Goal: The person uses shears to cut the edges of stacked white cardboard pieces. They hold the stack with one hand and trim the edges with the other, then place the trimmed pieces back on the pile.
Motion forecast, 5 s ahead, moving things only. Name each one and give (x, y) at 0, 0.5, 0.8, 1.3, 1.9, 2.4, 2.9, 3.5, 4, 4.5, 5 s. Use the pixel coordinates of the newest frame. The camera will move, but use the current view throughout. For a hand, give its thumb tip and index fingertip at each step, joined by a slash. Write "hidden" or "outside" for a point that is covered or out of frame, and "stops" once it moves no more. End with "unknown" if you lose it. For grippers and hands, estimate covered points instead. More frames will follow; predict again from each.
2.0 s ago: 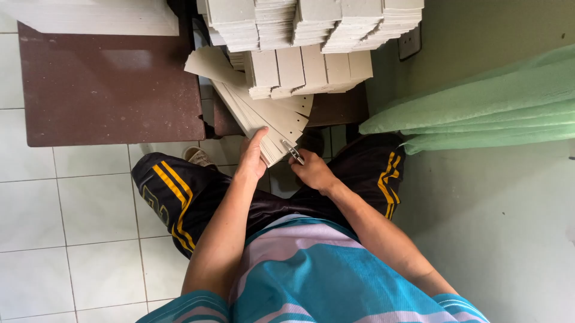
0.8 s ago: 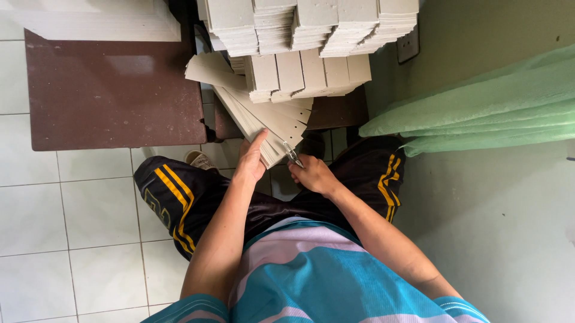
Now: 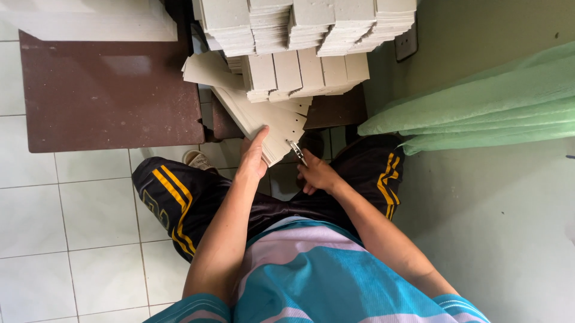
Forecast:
right hand: (299, 167)/(301, 152) (297, 166)/(301, 173) (300, 165)/(307, 166) (287, 167)/(292, 174) (297, 163)/(303, 154) (296, 166)/(303, 174) (295, 172)/(295, 178) (288, 169)/(288, 167) (295, 162)/(299, 156) (291, 169)/(299, 176) (281, 169)/(284, 170)

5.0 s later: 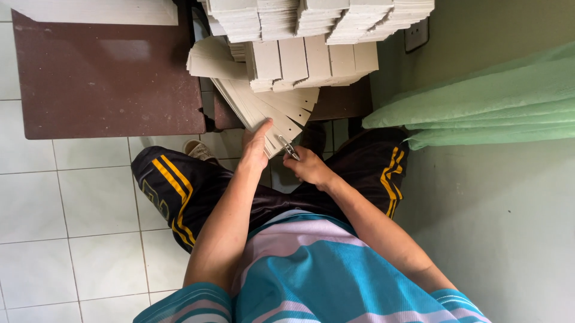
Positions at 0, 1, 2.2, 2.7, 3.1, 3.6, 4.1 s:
left hand: (279, 119)/(265, 121) (277, 117)/(265, 120) (279, 119)/(267, 117) (258, 116)/(264, 115) (261, 120)/(258, 119) (264, 119)/(260, 119) (272, 117)/(262, 120)
right hand: (283, 162)/(286, 163) (294, 160)/(301, 168) (294, 156)/(303, 152) (298, 160)/(303, 165) (296, 162)/(296, 165) (281, 161)/(284, 160) (290, 156)/(298, 155)

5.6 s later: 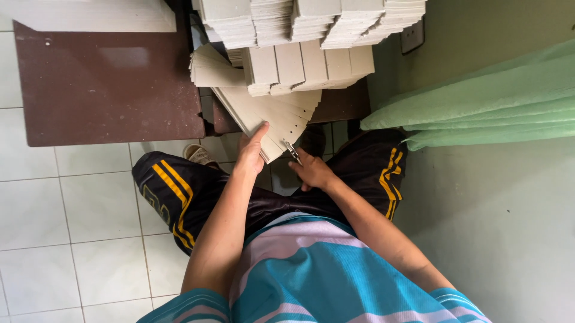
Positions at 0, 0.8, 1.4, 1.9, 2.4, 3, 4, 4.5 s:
left hand: (271, 122)/(261, 122) (259, 127)/(256, 124) (263, 127)/(256, 125) (266, 123)/(255, 124) (269, 124)/(257, 127) (266, 123)/(260, 124) (257, 125)/(255, 121) (259, 126)/(255, 123)
right hand: (290, 165)/(294, 158) (289, 164)/(296, 171) (281, 165)/(283, 161) (289, 161)/(291, 160) (284, 166)/(286, 175) (288, 166)/(286, 163) (291, 162)/(298, 171) (289, 165)/(293, 172)

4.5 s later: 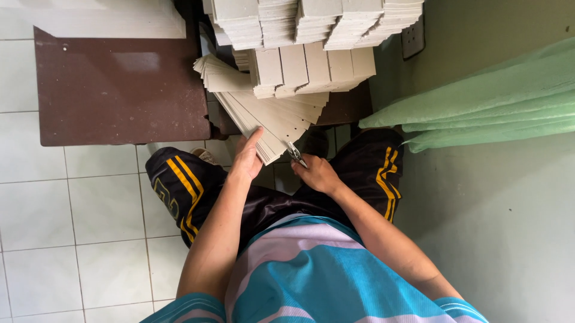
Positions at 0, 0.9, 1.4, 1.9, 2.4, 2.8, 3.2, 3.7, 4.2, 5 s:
metal hand punch (shears): (296, 154) (290, 152) (289, 157) (285, 155) (290, 148) (296, 151) (301, 161) (346, 169) (309, 157) (294, 155)
left hand: (264, 128)/(259, 125) (271, 131)/(260, 128) (269, 128)/(256, 129) (273, 125)/(260, 128) (270, 127)/(259, 126) (252, 121)/(260, 123) (255, 129)/(256, 126) (254, 133)/(255, 131) (259, 133)/(257, 129) (262, 135)/(253, 132)
right hand: (293, 165)/(297, 172) (293, 165)/(299, 160) (287, 166)/(294, 171) (279, 168)/(281, 167) (294, 160)/(302, 158) (295, 162)/(296, 163) (300, 168)/(306, 171) (346, 178)/(342, 169) (306, 167)/(312, 171) (294, 167)/(300, 174)

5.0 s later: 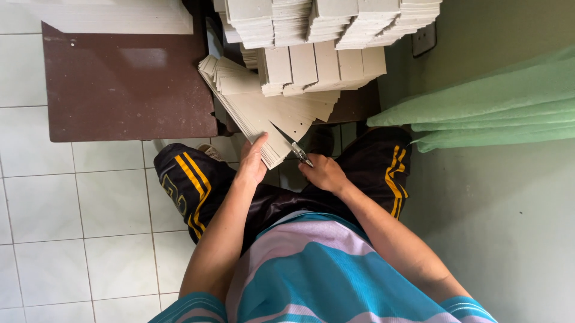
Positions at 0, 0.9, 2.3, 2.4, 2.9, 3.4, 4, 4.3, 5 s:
metal hand punch (shears): (300, 153) (293, 154) (288, 155) (288, 155) (294, 149) (298, 154) (292, 156) (289, 156) (295, 152)
left hand: (268, 133)/(259, 130) (274, 136)/(262, 131) (275, 126)/(265, 128) (276, 125)/(268, 128) (274, 127)/(265, 128) (263, 128)/(264, 126) (266, 132)/(261, 129) (266, 131)/(260, 128) (268, 123)/(264, 126)
right hand: (300, 166)/(306, 173) (294, 169)/(292, 166) (285, 168)/(286, 169) (281, 169)/(284, 168) (294, 161)/(301, 161) (296, 164)/(302, 171) (289, 168)/(291, 174) (284, 169)/(289, 174) (292, 165)/(297, 154)

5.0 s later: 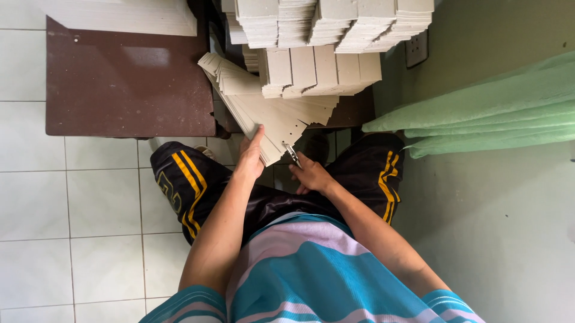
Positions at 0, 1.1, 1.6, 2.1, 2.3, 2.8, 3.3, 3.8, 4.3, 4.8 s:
right hand: (290, 166)/(294, 157) (286, 170)/(289, 177) (286, 170)/(285, 166) (292, 167)/(297, 167) (293, 168)/(300, 169) (284, 167)/(288, 177) (290, 167)/(290, 163) (296, 168)/(296, 166) (293, 167)/(298, 174) (291, 169)/(291, 176)

